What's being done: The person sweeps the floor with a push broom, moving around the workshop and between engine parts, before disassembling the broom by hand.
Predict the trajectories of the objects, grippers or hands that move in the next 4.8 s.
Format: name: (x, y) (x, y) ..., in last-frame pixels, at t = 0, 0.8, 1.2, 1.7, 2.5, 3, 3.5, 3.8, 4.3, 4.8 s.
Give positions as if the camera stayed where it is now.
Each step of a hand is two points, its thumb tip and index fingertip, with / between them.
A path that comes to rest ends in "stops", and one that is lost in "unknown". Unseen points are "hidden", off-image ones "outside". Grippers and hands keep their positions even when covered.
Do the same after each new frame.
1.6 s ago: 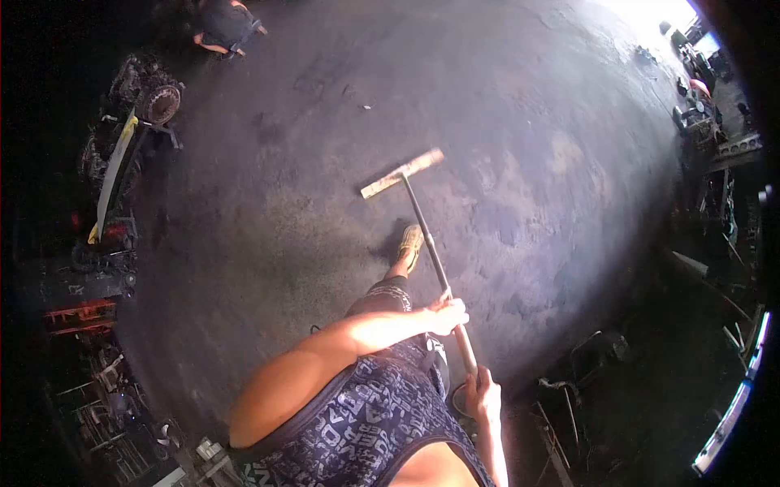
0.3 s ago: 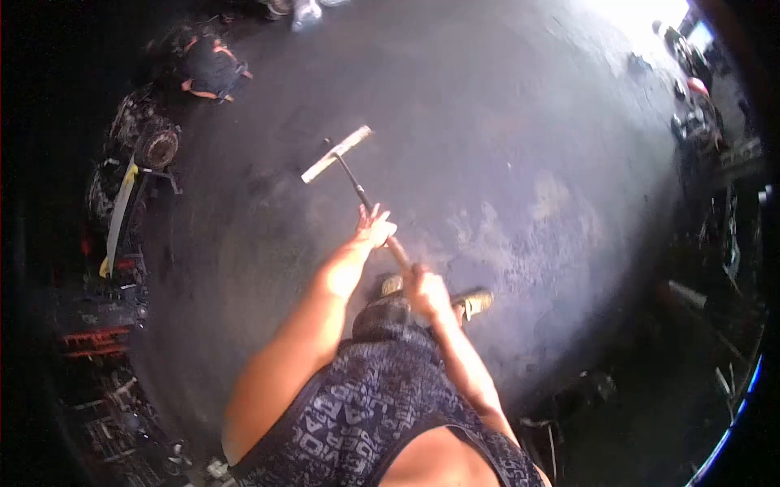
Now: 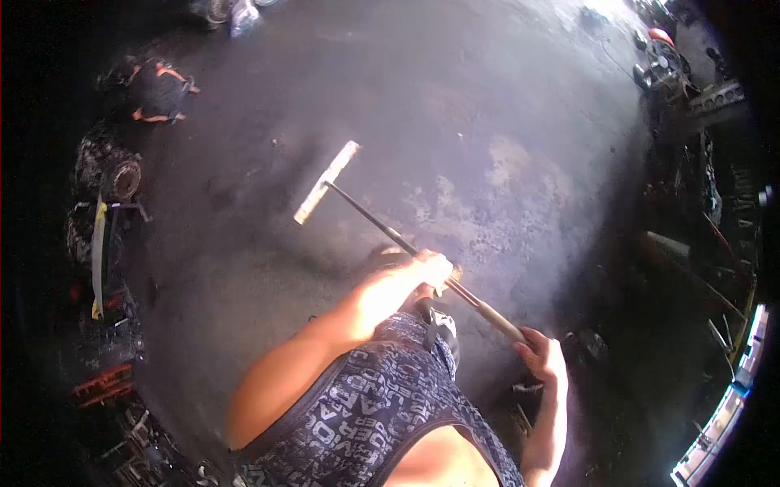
push broom with wooden head and metal handle: (392, 234) (376, 125) (495, 114) (495, 90) (438, 20) (491, 15) (384, 4) outside outside outside
left hand: (436, 285)/(435, 276) (418, 167)/(415, 163) (544, 154)/(540, 154) (557, 124)/(550, 123) (462, 52)/(456, 54) (548, 17)/(545, 19) (419, 24)/(416, 26) outside outside outside
right hand: (519, 347)/(525, 332) (459, 177)/(462, 172) (631, 152)/(630, 152) (620, 84)/(621, 83) (510, 21)/(509, 23) outside/(584, 1) outside outside outside outside

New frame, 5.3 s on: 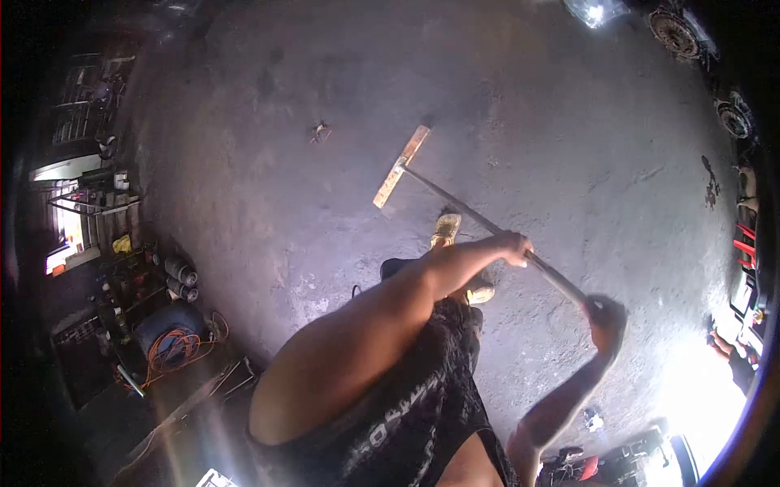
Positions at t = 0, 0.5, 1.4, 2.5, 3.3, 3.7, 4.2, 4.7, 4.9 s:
push broom with wooden head and metal handle: (480, 220) (436, 197) (439, 156) (388, 147) (549, 127) (499, 77) (581, 79) (530, 31) (541, 8)
left hand: (522, 266)/(527, 257) (484, 241)/(482, 234) (499, 195)/(491, 189) (470, 175)/(469, 170) (610, 168)/(604, 162) (520, 112)/(516, 108) (630, 98)/(625, 94) (553, 65)/(546, 65) (574, 40)/(566, 38)
right hand: (585, 304)/(591, 299) (539, 274)/(547, 271) (529, 204)/(535, 206) (507, 175)/(508, 170) (660, 163)/(656, 153) (605, 91)/(596, 85) (706, 112)/(704, 102) (626, 41)/(621, 40) (640, 18)/(631, 14)

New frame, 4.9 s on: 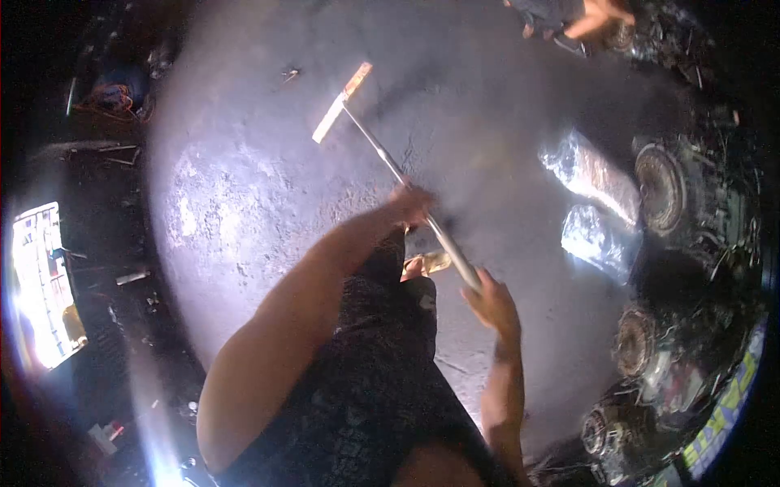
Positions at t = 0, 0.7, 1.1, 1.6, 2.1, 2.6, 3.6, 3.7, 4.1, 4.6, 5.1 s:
push broom with wooden head and metal handle: (390, 163) (422, 144) (428, 107) (415, 94) (359, 30) (515, 53) outside outside (562, 4) outside outside
left hand: (421, 219)/(419, 210) (465, 201)/(458, 198) (458, 148)/(460, 155) (480, 137)/(475, 134) (412, 65)/(410, 57) (592, 94)/(590, 93) outside (486, 5)/(481, 5) (585, 7)/(579, 9) outside outside
right hand: (463, 292)/(472, 276) (513, 257)/(517, 237) (540, 217)/(541, 199) (546, 162)/(541, 147) (467, 44)/(467, 47) (674, 109)/(672, 105) outside outside (668, 15)/(666, 14) outside outside

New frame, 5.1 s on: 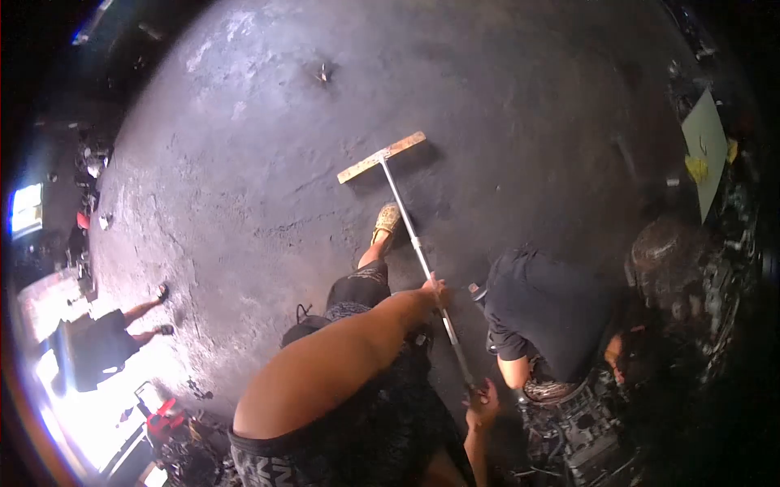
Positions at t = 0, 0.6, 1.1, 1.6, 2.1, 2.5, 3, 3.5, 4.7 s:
push broom with wooden head and metal handle: (418, 247) (349, 114) (368, 97) (549, 189) (563, 112) (569, 90) (643, 108) (682, 112) (657, 78)
left hand: (443, 304)/(437, 298) (379, 175)/(378, 173) (387, 161)/(390, 153) (569, 261)/(566, 254) (581, 165)/(574, 163) (553, 137)/(551, 135) (622, 137)/(616, 129) (686, 145)/(681, 142) (657, 109)/(654, 104)
right hand: (471, 385)/(483, 379) (400, 232)/(414, 212) (412, 191)/(418, 169) (646, 317)/(649, 291) (657, 182)/(654, 169) (661, 122)/(658, 115) (696, 145)/(695, 136) (729, 157)/(727, 154) (697, 115)/(691, 111)

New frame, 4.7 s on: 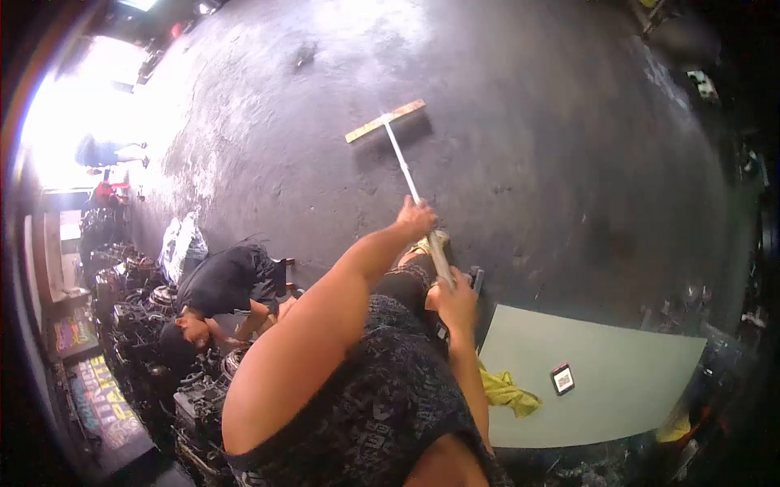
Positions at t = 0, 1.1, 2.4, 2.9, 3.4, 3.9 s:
push broom with wooden head and metal handle: (405, 169) (318, 79) (298, 50) (256, 34) (273, 8) (362, 76)
left hand: (424, 230)/(431, 222) (255, 180)/(254, 182) (275, 173)/(276, 178) (262, 133)/(265, 137) (297, 15)/(306, 18) (386, 104)/(387, 101)
right hand: (442, 277)/(453, 266) (384, 99)/(389, 100) (341, 59)/(349, 65) (288, 22)/(294, 22) (264, 13)/outside (449, 204)/(455, 218)

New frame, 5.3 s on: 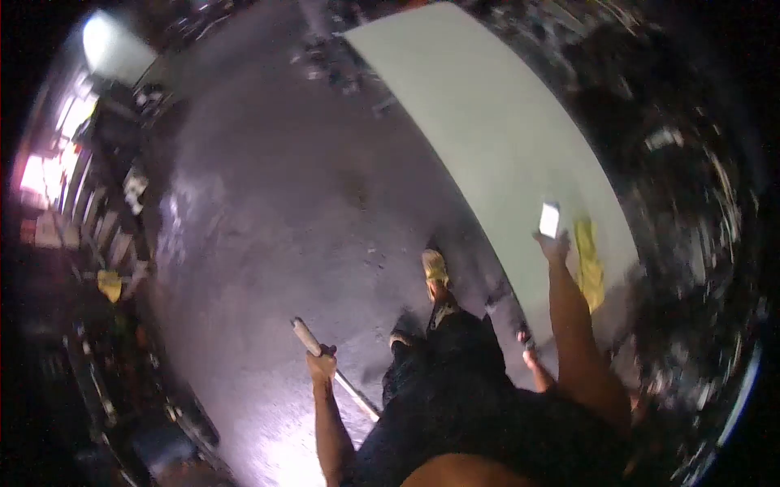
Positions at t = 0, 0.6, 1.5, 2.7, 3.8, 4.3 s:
push broom with wooden head and metal handle: (350, 388) (332, 317) (240, 194) (175, 103) (130, 168) (133, 228)
smartphone: (550, 220) (547, 212) hidden hidden (137, 133) (115, 193)
left hand: (335, 345)/(328, 355) (354, 281)/(349, 278) (245, 187)/(245, 200) (176, 99)/(177, 106) (125, 188)/(127, 185) (132, 243)/(132, 241)
right hand: (532, 236)/(559, 228) (541, 221)/(551, 219) (287, 133)/(283, 128) (230, 52)/(229, 57) (151, 124)/(151, 136) (126, 189)/(128, 193)

